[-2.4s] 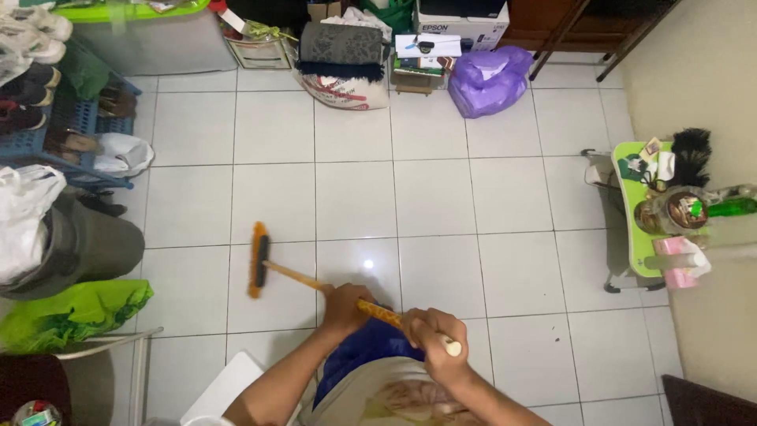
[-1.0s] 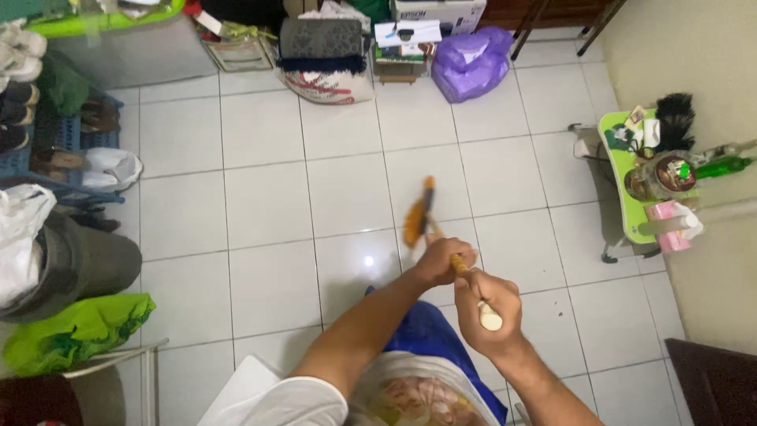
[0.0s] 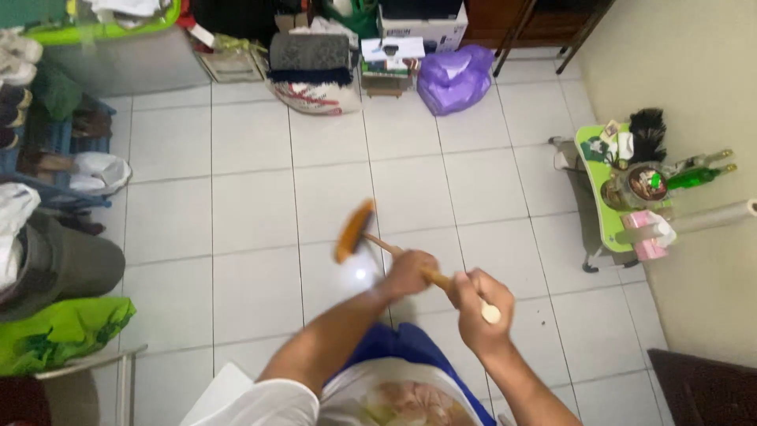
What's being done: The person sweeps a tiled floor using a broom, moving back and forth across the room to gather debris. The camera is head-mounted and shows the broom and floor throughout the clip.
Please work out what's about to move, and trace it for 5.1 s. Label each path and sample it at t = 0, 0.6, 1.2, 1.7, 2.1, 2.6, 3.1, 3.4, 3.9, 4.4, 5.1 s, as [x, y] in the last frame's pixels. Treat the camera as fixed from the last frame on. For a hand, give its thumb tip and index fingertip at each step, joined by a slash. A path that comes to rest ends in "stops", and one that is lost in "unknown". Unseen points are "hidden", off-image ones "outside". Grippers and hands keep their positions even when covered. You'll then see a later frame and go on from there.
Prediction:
orange broom with patterned handle: [429, 275] [432, 301] [455, 312] [466, 302] [416, 318] [501, 367] [502, 388] [398, 330] [531, 359] [414, 347] [433, 348]
left hand: [430, 277]/[430, 276] [442, 293]/[433, 305] [475, 312]/[453, 320] [483, 291]/[463, 306] [413, 313]/[417, 314] [513, 369]/[497, 368] [499, 376]/[493, 381] [392, 323]/[391, 325] [525, 354]/[521, 355] [411, 339]/[407, 341] [425, 340]/[421, 343]
right hand: [461, 277]/[471, 309] [513, 347]/[522, 367] [475, 328]/[484, 361] [464, 329]/[484, 364] [488, 346]/[503, 375] [533, 405]/[530, 422] outside [455, 349]/[461, 378] [556, 399]/outside [490, 387]/[497, 407] [487, 397]/[497, 424]

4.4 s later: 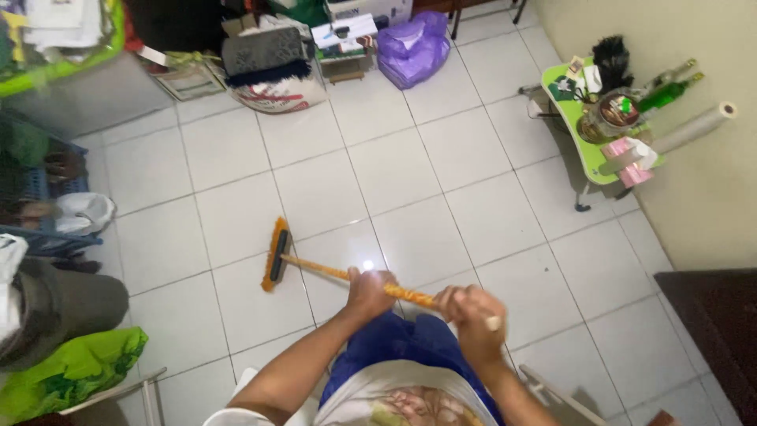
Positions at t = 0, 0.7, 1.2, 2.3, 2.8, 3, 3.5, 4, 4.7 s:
orange broom with patterned handle: [392, 290] [411, 289] [561, 300] [548, 276] [616, 282] [577, 273] [589, 285] [615, 307] [644, 336]
left hand: [394, 290]/[391, 293] [410, 291]/[407, 295] [563, 307]/[548, 304] [534, 278]/[521, 281] [607, 291]/[592, 292] [552, 279]/[549, 284] [568, 298]/[564, 295] [588, 317]/[587, 314] [630, 345]/[611, 342]
right hand: [458, 302]/[465, 317] [455, 309]/[468, 331] [577, 313]/[593, 342] [619, 305]/[635, 335] [682, 302]/[674, 311] [696, 304]/[699, 337] [667, 303]/[671, 329] outside [703, 355]/[706, 384]

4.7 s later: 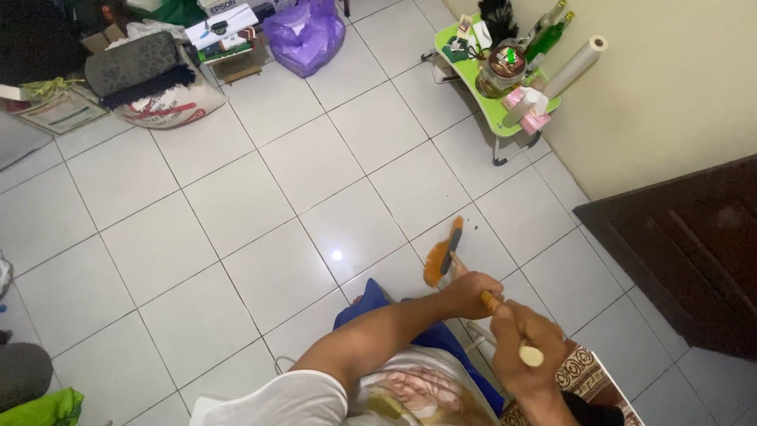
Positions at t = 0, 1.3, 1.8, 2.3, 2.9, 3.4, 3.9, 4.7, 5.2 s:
orange broom with patterned handle: [487, 298] [513, 237] [481, 254] [516, 272] [360, 250] [471, 245] [453, 231] [514, 249] [452, 135]
left hand: [497, 304]/[480, 304] [511, 241]/[507, 245] [479, 265]/[482, 260] [525, 278]/[508, 283] [371, 254]/[364, 256] [484, 245]/[469, 257] [455, 232]/[450, 240] [516, 265]/[513, 264] [464, 156]/[457, 131]
right hand: [504, 316]/[506, 346] [552, 236]/[542, 260] [594, 280]/[587, 306] [557, 289]/[549, 311] [414, 249]/[414, 269] [495, 254]/[501, 284] [538, 247]/[545, 275] [536, 244]/[538, 259] [474, 148]/[466, 157]

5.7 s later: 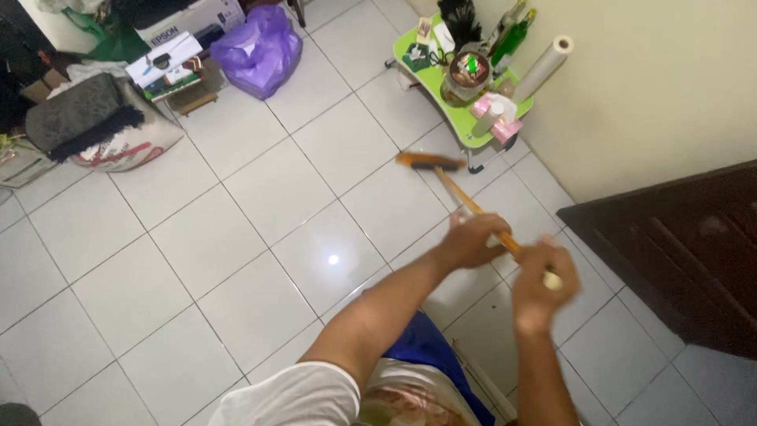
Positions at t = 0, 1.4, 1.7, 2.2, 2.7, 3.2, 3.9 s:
orange broom with patterned handle: [504, 238] [462, 322] [336, 317] [372, 333] [325, 359] [439, 377] [337, 372]
left hand: [505, 249]/[509, 232] [472, 327]/[461, 314] [350, 315]/[348, 310] [389, 313]/[387, 318] [340, 353]/[339, 344] [458, 363]/[449, 364] [356, 352]/[350, 354]
right hand: [545, 242]/[523, 260] outside [395, 336]/[396, 343] [398, 386]/[391, 402] [374, 372]/[371, 393] outside [389, 403]/outside

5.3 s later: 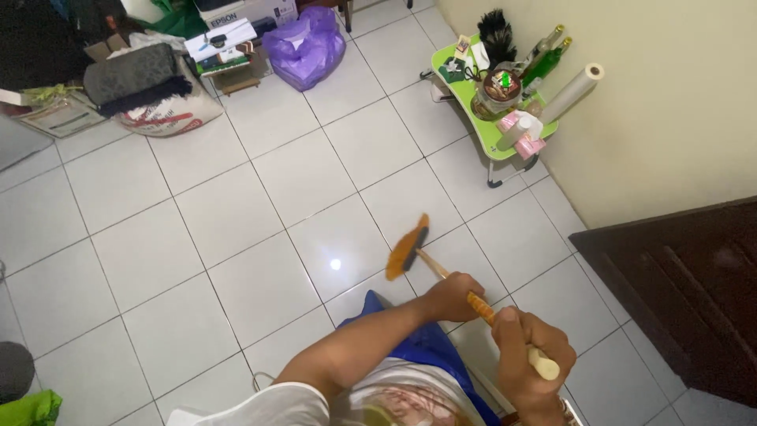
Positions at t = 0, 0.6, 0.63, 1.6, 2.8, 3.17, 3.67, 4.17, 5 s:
orange broom with patterned handle: [474, 299] [417, 266] [405, 260] [411, 275] [400, 216] [487, 250] [492, 243] [563, 280] [584, 356]
left hand: [477, 310]/[475, 310] [419, 274]/[413, 272] [411, 265]/[402, 264] [418, 274]/[414, 279] [406, 221]/[403, 223] [486, 262]/[477, 264] [485, 258]/[475, 252] [549, 297]/[540, 290] [570, 368]/[561, 361]
right hand: [508, 316]/[502, 351] [486, 289]/[482, 316] [470, 278]/[460, 301] [494, 297]/[494, 305] [440, 231]/[433, 251] [520, 263]/[508, 287] [562, 268]/[555, 293] [625, 293]/[618, 319] [628, 390]/[618, 402]

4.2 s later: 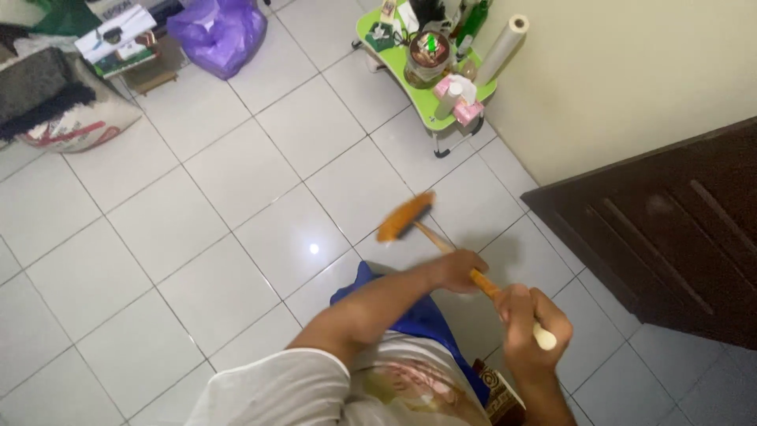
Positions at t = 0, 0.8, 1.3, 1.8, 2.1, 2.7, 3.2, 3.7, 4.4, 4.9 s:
orange broom with patterned handle: [477, 276] [506, 350] [519, 378] [548, 336] [421, 207] [502, 240] [360, 227] [416, 238] [312, 279] [378, 267]
left hand: [478, 288]/[469, 281] [503, 357]/[495, 351] [506, 389]/[514, 384] [533, 340]/[543, 334] [419, 213]/[420, 196] [499, 240]/[501, 239] [365, 222]/[362, 221] [431, 235]/[426, 232] [332, 269]/[326, 273] [402, 254]/[392, 257]
right hand: [516, 294]/[510, 325] [532, 392]/[526, 403] [564, 420]/outside outside [483, 224]/[478, 238] [537, 232]/[523, 261] [419, 231]/[415, 259] [425, 246]/[428, 283] [339, 280]/[346, 307] [389, 287]/[405, 331]

